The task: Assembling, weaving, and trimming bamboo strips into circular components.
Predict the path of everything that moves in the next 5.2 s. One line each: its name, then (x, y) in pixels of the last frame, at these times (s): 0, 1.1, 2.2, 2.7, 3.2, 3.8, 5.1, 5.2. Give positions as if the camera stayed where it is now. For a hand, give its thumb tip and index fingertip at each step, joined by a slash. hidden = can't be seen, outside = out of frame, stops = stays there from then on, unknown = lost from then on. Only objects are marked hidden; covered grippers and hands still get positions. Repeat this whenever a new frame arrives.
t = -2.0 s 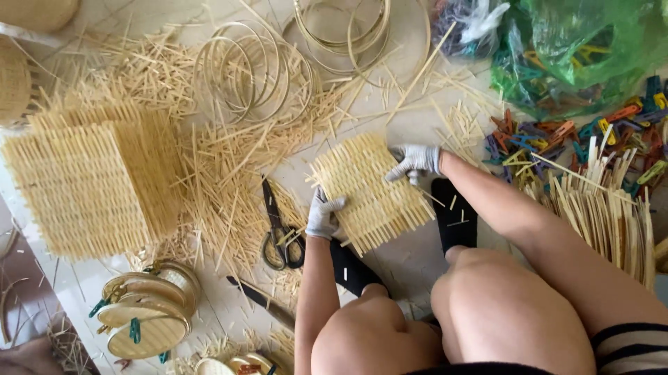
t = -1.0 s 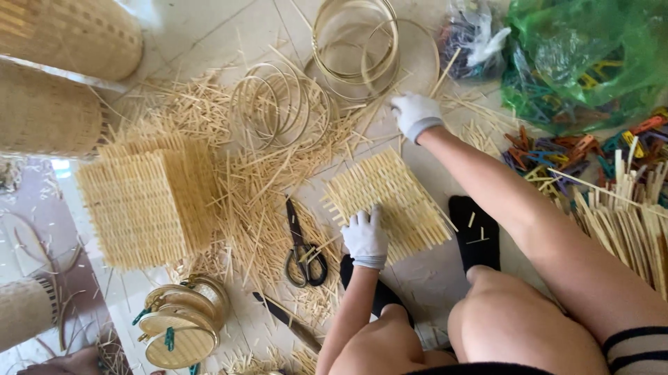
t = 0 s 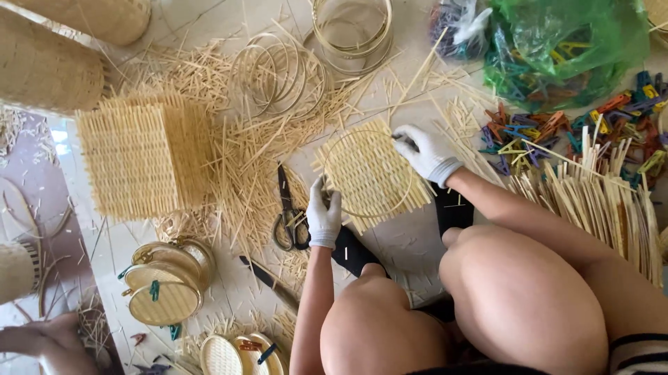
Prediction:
woven bamboo mat: (372, 175) (372, 175) (372, 175) (372, 175) (372, 175) (360, 170) (356, 171) (354, 171)
thin bamboo hoop: (367, 173) (366, 169) (379, 195) (376, 196) (371, 195) (375, 187) stops
left hand: (333, 193)/(324, 176) (337, 182)/(327, 173) (349, 205)/(341, 192) (347, 206)/(340, 193) (345, 205)/(337, 195) (360, 175)/(365, 163) (351, 179)/(352, 168) (347, 185)/(345, 175)
right hand: (394, 147)/(392, 138) (391, 149)/(390, 141) (407, 179)/(407, 171) (408, 179)/(407, 172) (403, 177)/(404, 169) (383, 162)/(378, 160) (363, 159)/(368, 159) (363, 159)/(364, 153)

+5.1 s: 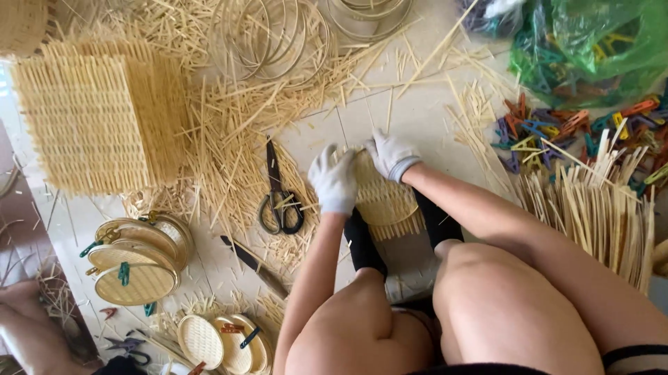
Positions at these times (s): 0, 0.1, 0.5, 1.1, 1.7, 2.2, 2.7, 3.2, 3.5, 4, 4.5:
woven bamboo mat: (383, 190) (378, 187) (378, 182) (390, 166) (400, 145) (414, 191) (434, 243) (408, 207) (408, 216) (414, 225) (416, 233)
thin bamboo hoop: (383, 186) (379, 186) (381, 185) (384, 166) (389, 163) (396, 166) (404, 207) (399, 203) (398, 203) (402, 205) (402, 209)
left hand: (350, 163)/(352, 150) (345, 169)/(342, 157) (344, 167)/(345, 157) (41, 236)/(55, 226) (202, 196)/(209, 199) (363, 179)/(362, 188) (374, 180)/(370, 176) (369, 180)/(377, 165) (371, 179)/(375, 166) (372, 177)/(374, 170) (371, 181)/(371, 171)
right hand: (365, 139)/(370, 138) (365, 140)/(366, 131) (358, 144)/(362, 146) (341, 143)/(341, 132) (335, 156)/(355, 156) (395, 111)/(402, 126) (418, 173)/(425, 159) (405, 169)/(392, 160) (401, 167)/(390, 159) (380, 164)/(389, 162) (378, 163)/(386, 164)

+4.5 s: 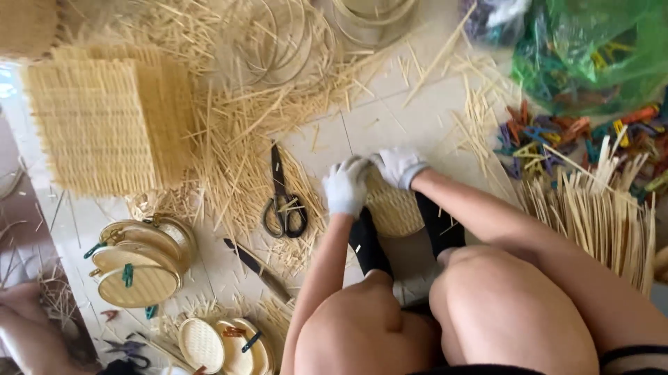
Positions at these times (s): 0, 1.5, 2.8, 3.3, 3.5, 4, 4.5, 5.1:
woven bamboo mat: (392, 199) (390, 197) (365, 157) (375, 160) (377, 147) (390, 149) (397, 159) (387, 157)
thin bamboo hoop: (392, 199) (390, 197) (365, 157) (375, 163) (378, 157) (390, 157) (397, 162) (389, 158)
round wooden mold with block handle: hidden hidden hidden (370, 159) (375, 146) (388, 141) (394, 150) (389, 140)
left hand: (362, 170)/(362, 159) (352, 185)/(352, 188) (334, 186)/(322, 164) (353, 177)/(348, 152) (365, 170)/(359, 160) (377, 170)/(377, 162) (368, 176)/(356, 160) (154, 239)/(131, 229)
right hand: (370, 153)/(378, 156) (380, 151)/(386, 159) (401, 113)/(395, 116) (376, 164)/(368, 139) (392, 150)/(392, 130) (402, 154)/(408, 139) (424, 137)/(425, 132) (427, 127)/(420, 128)

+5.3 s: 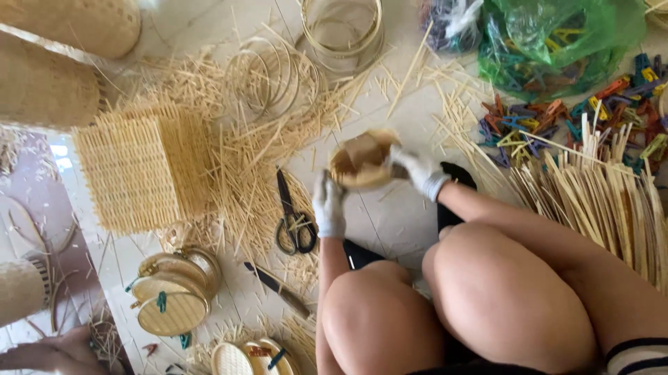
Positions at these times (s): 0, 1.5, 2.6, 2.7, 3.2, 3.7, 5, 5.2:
woven bamboo mat: (365, 167) (354, 151) (357, 173) (349, 177) (367, 187) stops
thin bamboo hoop: (366, 167) (362, 153) (357, 173) (350, 177) (369, 188) stops
round wooden mold with block handle: (364, 157) (364, 150) (354, 170) (347, 172) (359, 183) (356, 184) stops
large black scissors: (291, 218) (291, 218) (311, 277) (315, 275) (343, 241) (353, 235) stops
left hand: (129, 279)/(107, 279) (118, 313)/(99, 304) (336, 287)/(330, 275) (345, 283)/(340, 274) (345, 253)/(339, 246) (355, 257)/(350, 244) (355, 261)/(351, 256) (357, 256)/(351, 247)
right hand: (395, 148)/(389, 158) (350, 173)/(353, 129) (389, 180)/(384, 177) (378, 187)/(376, 176) (380, 191)/(360, 175) (376, 195)/(353, 178) (384, 198)/(361, 163) (379, 201)/(356, 158)

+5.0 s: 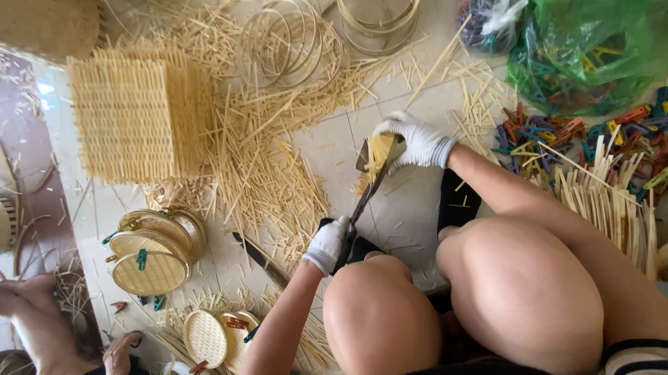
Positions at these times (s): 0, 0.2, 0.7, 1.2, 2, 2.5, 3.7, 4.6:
round wooden mold with block handle: (368, 155) (365, 157) (372, 145) (369, 155) (376, 144) (372, 157) stops
left hand: (351, 232)/(347, 227) (355, 227)/(349, 218) (360, 224)/(353, 217) (356, 225)/(355, 220) (360, 225)/(358, 229) (354, 234)/(351, 231) (358, 222)/(355, 219) (354, 230)/(351, 213)
right hand: (391, 172)/(374, 132) (386, 175)/(371, 126) (390, 163)/(381, 117) (384, 177)/(379, 128) (394, 161)/(391, 125) (390, 168)/(384, 125) (387, 176)/(385, 115) (390, 173)/(380, 123)

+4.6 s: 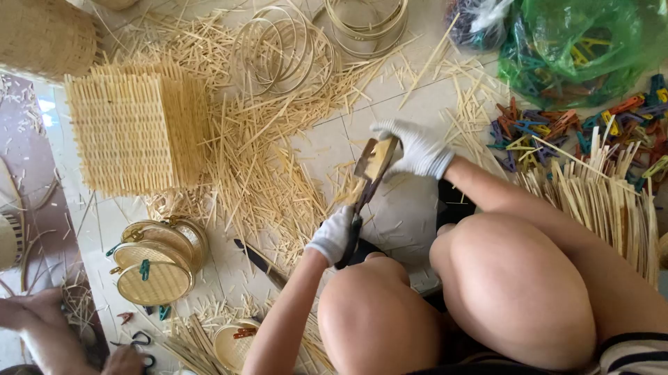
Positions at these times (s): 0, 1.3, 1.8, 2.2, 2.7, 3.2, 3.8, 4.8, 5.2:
woven bamboo mat: (378, 165) (392, 153) (392, 154) (385, 161) (383, 158) hidden hidden hidden hidden
thin bamboo hoop: (381, 169) (393, 154) (393, 155) (386, 161) (384, 158) (399, 145) (389, 129) (385, 177) (381, 186)
round wooden mold with block handle: (368, 159) (378, 149) (381, 148) (378, 150) (376, 146) (396, 146) (387, 137) (384, 180) (381, 189)
large black scissors: (357, 211) (361, 207) (365, 206) (353, 209) (353, 216) (353, 248) (271, 206) (281, 224) (281, 224)
left hand: (353, 233)/(349, 216) (358, 239)/(353, 227) (362, 225)/(356, 218) (361, 224)/(348, 222) (353, 216)/(356, 228) (344, 256)/(336, 253) (300, 201)/(290, 193) (359, 152)/(360, 150) (356, 157)/(357, 163)
right hand: (385, 175)/(373, 126) (397, 163)/(395, 138) (396, 164)/(396, 135) (392, 169)/(392, 139) (387, 173)/(391, 136) (420, 131)/(416, 115) (420, 128)/(411, 112) (380, 149)/(380, 150) (381, 152)/(383, 151)

